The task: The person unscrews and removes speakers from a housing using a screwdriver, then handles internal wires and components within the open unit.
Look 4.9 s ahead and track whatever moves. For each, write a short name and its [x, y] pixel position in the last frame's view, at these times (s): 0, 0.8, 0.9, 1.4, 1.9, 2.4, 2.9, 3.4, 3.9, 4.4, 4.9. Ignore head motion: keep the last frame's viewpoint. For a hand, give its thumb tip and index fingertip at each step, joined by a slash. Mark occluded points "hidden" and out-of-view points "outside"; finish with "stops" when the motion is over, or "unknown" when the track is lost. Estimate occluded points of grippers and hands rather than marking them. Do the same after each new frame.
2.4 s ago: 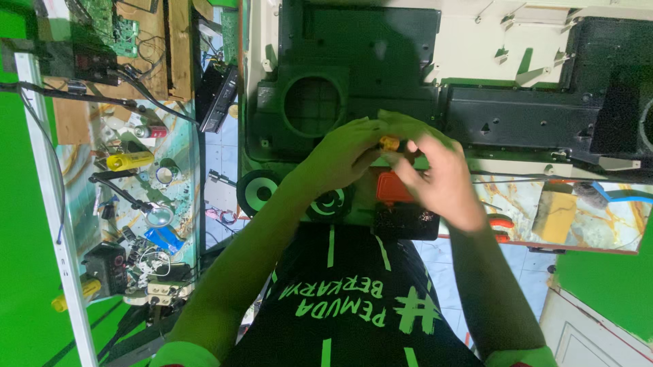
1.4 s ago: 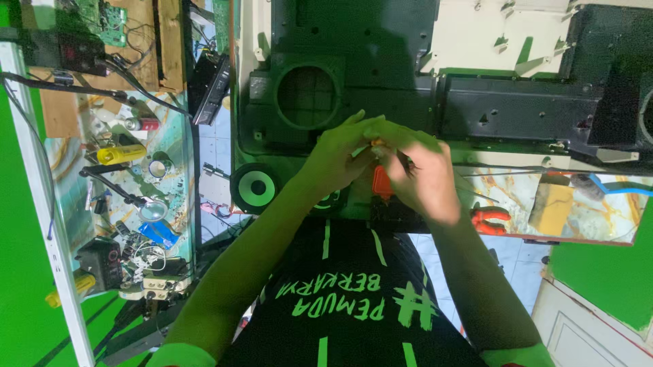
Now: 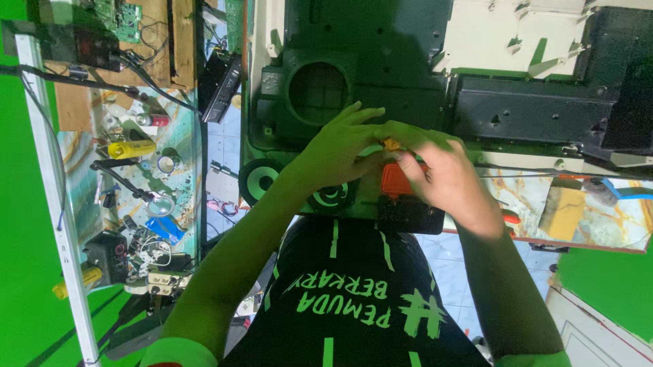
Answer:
orange and black screwdriver: [390, 145] [392, 145] [392, 145] [364, 124] [350, 155] [396, 213] [400, 208] [407, 210] [410, 215] stops
left hand: [384, 160]/[391, 135] [386, 152]/[388, 137] [385, 152]/[389, 134] [373, 145]/[368, 143] [360, 182]/[360, 179] [403, 234]/[394, 226] [400, 219]/[392, 213] [405, 222]/[404, 208] [405, 229]/[405, 205] [406, 228]/[402, 207] [406, 232]/[403, 212]
right hand: [401, 156]/[395, 142] [395, 154]/[398, 139] [395, 155]/[401, 143] [414, 156]/[416, 148] [414, 194]/[409, 197] [433, 234]/[430, 245] [446, 240]/[442, 232] [423, 211]/[426, 211] [421, 198]/[418, 193] [419, 203]/[416, 197] [419, 207]/[417, 202]

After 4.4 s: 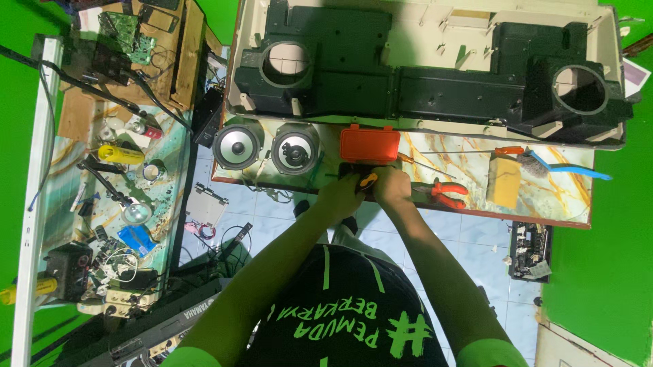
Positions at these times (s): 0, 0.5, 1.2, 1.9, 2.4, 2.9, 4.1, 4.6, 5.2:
orange and black screwdriver: [366, 182] [363, 183] [345, 180] [333, 174] [311, 154] [313, 143] [431, 98] [447, 86] [446, 76]
left hand: [363, 193]/[359, 176] [362, 195]/[360, 179] [346, 184]/[343, 170] [322, 164]/[329, 169] [293, 138]/[297, 140] [291, 130]/[296, 130] [313, 107]/[317, 113] [320, 107]/[322, 106] [319, 107]/[321, 104]
right hand: [376, 179]/[375, 177] [375, 179]/[374, 178] [378, 180]/[382, 175] [339, 165]/[337, 159] [299, 173]/[294, 168] [285, 175]/[285, 174] [337, 113]/[336, 113] [353, 99]/[353, 98] [352, 100]/[353, 99]

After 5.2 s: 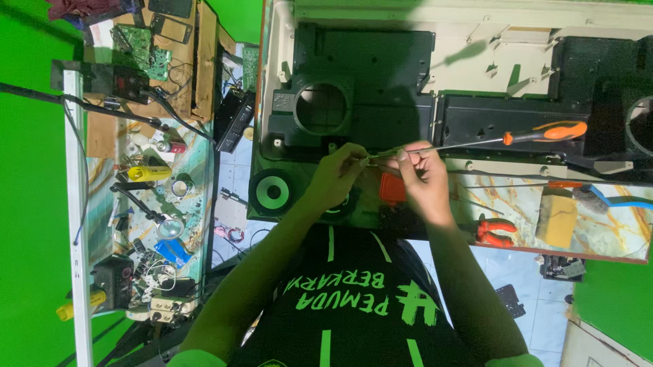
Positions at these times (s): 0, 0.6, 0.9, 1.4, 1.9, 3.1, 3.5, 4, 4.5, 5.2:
orange and black screwdriver: [515, 138] [495, 120] [494, 129] [490, 137] [481, 142] [441, 152] [417, 151] [409, 151] stops
left hand: [365, 162]/[366, 157] [362, 166]/[363, 157] [361, 166]/[362, 154] [360, 163]/[359, 150] [341, 153]/[344, 129] [322, 153]/[327, 133] [326, 150]/[325, 133] [325, 147]/[325, 133] [322, 144]/[325, 131] [321, 143]/[325, 131]
right hand: [401, 155]/[402, 153] [388, 155]/[389, 153] [387, 156]/[388, 155] [386, 153]/[386, 150] [382, 150]/[381, 149] [364, 154]/[366, 150] [354, 157]/[359, 150] [351, 157]/[354, 151] stops

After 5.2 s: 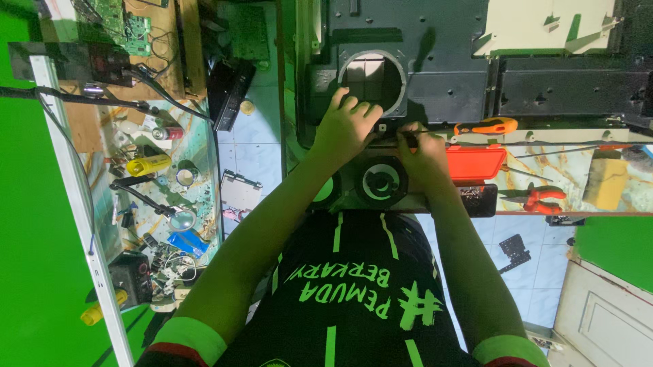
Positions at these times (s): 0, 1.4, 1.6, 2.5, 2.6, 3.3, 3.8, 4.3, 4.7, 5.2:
orange and black screwdriver: [467, 128] [512, 142] [541, 144] [546, 158] [548, 159] [465, 134] [451, 135] [445, 132] [444, 129] [443, 135]
left hand: [370, 125]/[375, 111] [385, 156]/[386, 130] [389, 148]/[386, 132] [396, 146]/[393, 126] [391, 148]/[389, 115] [376, 124]/[378, 111] [371, 141]/[380, 107] stops
right hand: [399, 136]/[401, 131] [406, 142]/[408, 137] [415, 143]/[417, 137] [420, 147]/[418, 140] [425, 146]/[424, 140] [400, 142]/[402, 138] [397, 139]/[397, 133] stops

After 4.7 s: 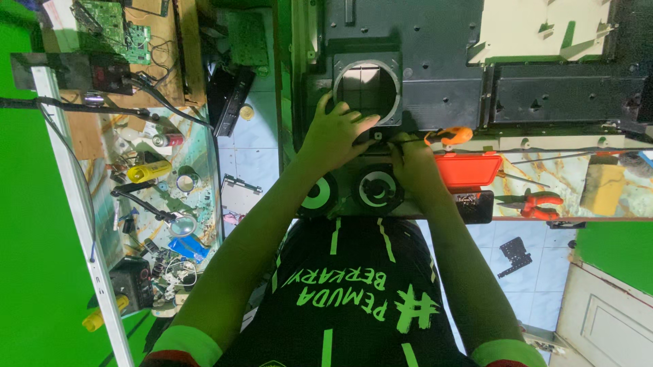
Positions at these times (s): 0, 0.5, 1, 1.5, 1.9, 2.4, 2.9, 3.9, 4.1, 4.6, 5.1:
orange and black screwdriver: [439, 138] [438, 144] [430, 141] [412, 142] [412, 146] [410, 155] [416, 149] [426, 152] [420, 147] [416, 147] [414, 148]
left hand: [365, 147]/[376, 116] [367, 147]/[377, 116] [368, 148]/[375, 119] [423, 167]/[425, 128] [416, 158]/[420, 134] [415, 167]/[416, 141] [409, 160]/[416, 135] [417, 162]/[419, 142] [409, 154]/[409, 142] [404, 159]/[412, 138] [416, 159]/[413, 142]
right hand: [393, 147]/[391, 142] [392, 148]/[392, 142] [389, 149]/[390, 143] [388, 151]/[388, 142] [428, 147]/[423, 127] [423, 163]/[421, 152] [413, 153]/[428, 148] [418, 159]/[435, 142] [435, 160]/[431, 140] [421, 158]/[427, 139] [422, 160]/[423, 152]

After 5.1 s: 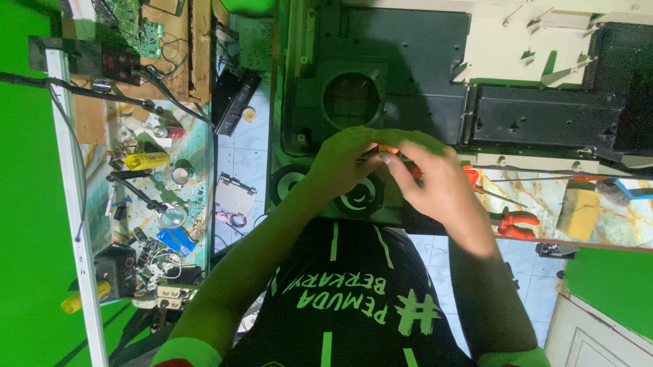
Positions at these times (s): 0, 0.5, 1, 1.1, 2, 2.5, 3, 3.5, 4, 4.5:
orange and black screwdriver: [386, 149] [389, 145] [386, 145] [388, 146] [396, 144] [396, 144] [389, 155] [388, 156] [386, 150] [373, 156]
left hand: [388, 160]/[386, 144] [386, 157]/[382, 136] [385, 157]/[386, 142] [388, 157]/[387, 137] [391, 159]/[395, 133] [390, 160]/[389, 140] [388, 164]/[390, 145] [378, 165]/[388, 143] [387, 159]/[393, 137] [367, 166]/[377, 136]
right hand: [391, 160]/[394, 153] [395, 158]/[395, 141] [391, 157]/[388, 131] [387, 164]/[385, 128] [398, 157]/[396, 122] [393, 155]/[396, 129] [384, 160]/[387, 145] [384, 160]/[390, 157] [391, 155]/[393, 149] [383, 165]/[382, 155]

